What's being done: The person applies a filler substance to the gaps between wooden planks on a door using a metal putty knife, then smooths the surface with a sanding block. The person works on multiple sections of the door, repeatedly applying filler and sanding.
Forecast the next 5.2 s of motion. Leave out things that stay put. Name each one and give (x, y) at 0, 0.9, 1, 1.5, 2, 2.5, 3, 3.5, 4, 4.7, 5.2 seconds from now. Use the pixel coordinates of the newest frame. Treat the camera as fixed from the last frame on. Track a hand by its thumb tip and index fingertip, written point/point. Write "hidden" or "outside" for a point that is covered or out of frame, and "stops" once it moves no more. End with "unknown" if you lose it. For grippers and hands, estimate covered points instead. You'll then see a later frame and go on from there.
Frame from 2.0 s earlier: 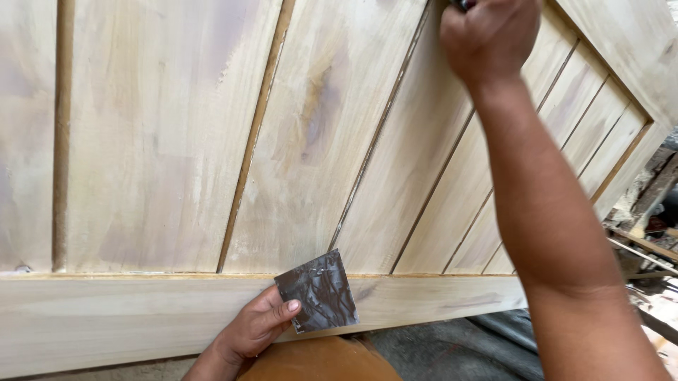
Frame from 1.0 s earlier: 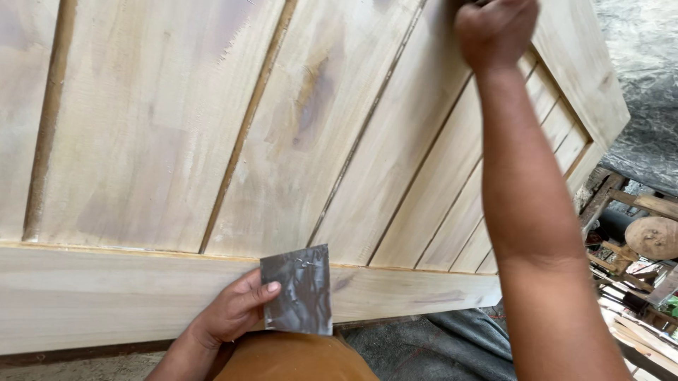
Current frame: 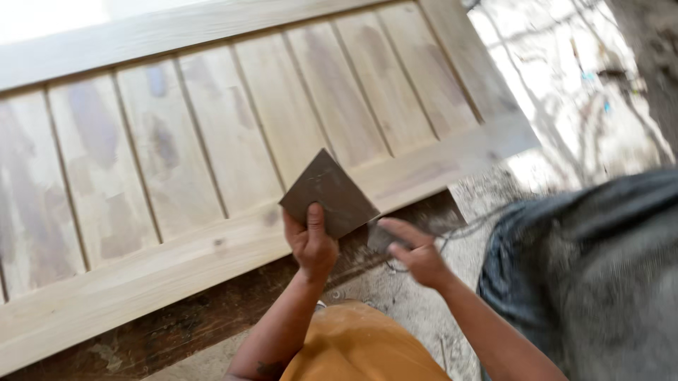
wide square metal scraper blade: (328, 195) (638, 195) (633, 164) (651, 102) (584, 90) (654, 94) (651, 59) (531, 66) (417, 230) (464, 298) (439, 297)
smaller metal scraper blade: (386, 237) (566, 267) (582, 251) (641, 149) outside outside (661, 55) (561, 75) (426, 104) (400, 82) (407, 113)
left hand: (314, 208)/(303, 187) (621, 181)/(615, 168) (612, 154)/(610, 143) (650, 112)/(652, 90) (574, 89)/(607, 86) (648, 83)/(634, 82) (634, 53)/(617, 41) (534, 73)/(513, 60) (419, 235)/(409, 243) (458, 301)/(452, 313) (436, 300)/(431, 306)
right hand: (391, 245)/(380, 222) (586, 223)/(574, 216) (600, 218)/(596, 213) (620, 138)/(638, 133) outside outside (668, 31)/(626, 39) (560, 84)/(559, 75) (426, 104)/(428, 98) (392, 88)/(391, 78) (403, 115)/(399, 106)

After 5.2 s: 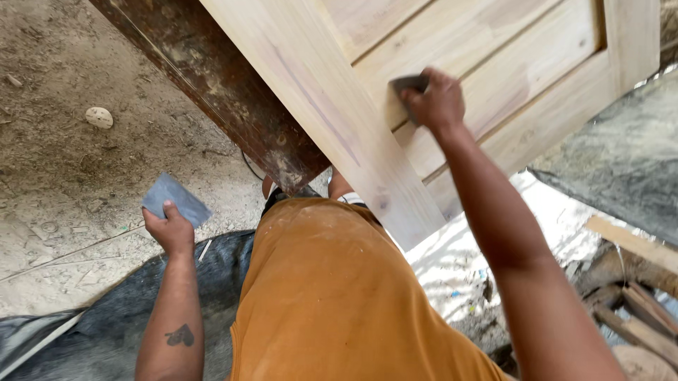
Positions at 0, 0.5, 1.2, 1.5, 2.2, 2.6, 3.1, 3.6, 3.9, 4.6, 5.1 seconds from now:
wide square metal scraper blade: (175, 203) (317, 162) (572, 270) (608, 336) outside outside outside outside outside outside outside
smaller metal scraper blade: (409, 96) (448, 125) (567, 306) (504, 347) outside outside outside outside outside outside outside
left hand: (166, 201)/(157, 197) (302, 163)/(305, 143) (559, 269)/(568, 248) (601, 330)/(615, 316) outside/(604, 377) outside outside outside outside outside outside
right hand: (405, 92)/(417, 83) (474, 99)/(462, 64) (549, 310)/(576, 302) (503, 347)/(513, 337) outside outside outside outside outside outside outside

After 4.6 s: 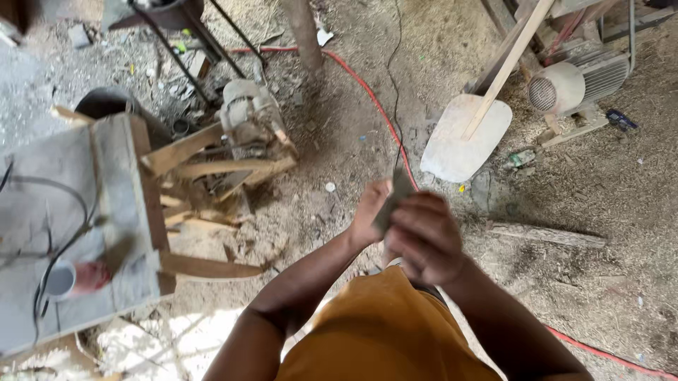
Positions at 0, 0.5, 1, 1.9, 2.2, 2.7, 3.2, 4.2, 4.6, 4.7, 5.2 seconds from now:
wide square metal scraper blade: (469, 202) (481, 41) outside outside outside outside outside outside outside outside outside
smaller metal scraper blade: (393, 201) outside outside outside outside outside outside outside outside outside outside
left hand: (397, 196)/(405, 204) (468, 21)/(467, 14) outside outside outside outside outside outside outside outside outside
right hand: (395, 250)/(391, 228) outside outside outside outside outside outside outside outside outside outside

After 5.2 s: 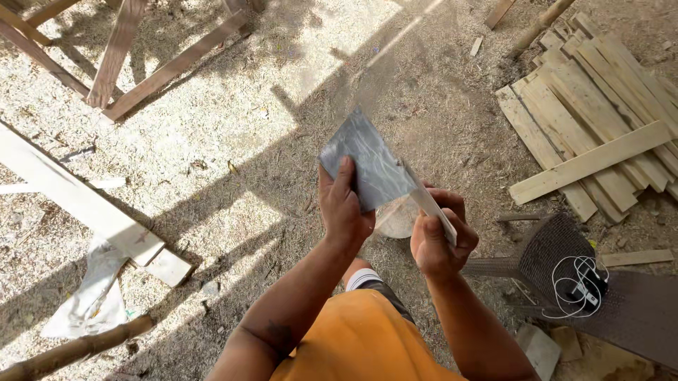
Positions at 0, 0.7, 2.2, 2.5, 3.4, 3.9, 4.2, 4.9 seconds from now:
wide square metal scraper blade: (366, 161) outside outside outside outside outside outside outside
smaller metal scraper blade: (429, 203) outside outside outside outside outside outside outside
left hand: (343, 159)/(341, 145) outside outside outside outside outside outside outside
right hand: (430, 222)/(424, 214) outside outside outside outside outside outside outside

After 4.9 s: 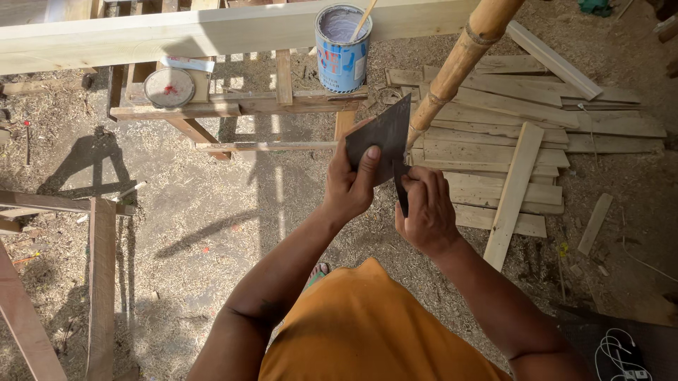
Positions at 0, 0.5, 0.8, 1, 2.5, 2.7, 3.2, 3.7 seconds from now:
wide square metal scraper blade: (380, 141) (397, 203) (331, 153) (350, 155) (386, 131) (413, 160) (256, 280) (325, 232)
smaller metal scraper blade: (402, 188) (491, 146) (373, 235) (353, 238) (432, 189) (440, 180) (468, 283) (426, 216)
left hand: (376, 150)/(371, 121) (387, 194)/(385, 179) (337, 148)/(354, 152) (354, 157)/(370, 167) (374, 153)/(357, 129) (407, 178)/(406, 152) (254, 265)/(231, 243) (319, 231)/(318, 227)
right hand: (401, 196)/(404, 180) (482, 154)/(485, 143) (376, 264)/(372, 243) (362, 256)/(356, 243) (429, 207)/(430, 185) (436, 192)/(435, 166) (459, 260)/(466, 257) (436, 216)/(425, 199)

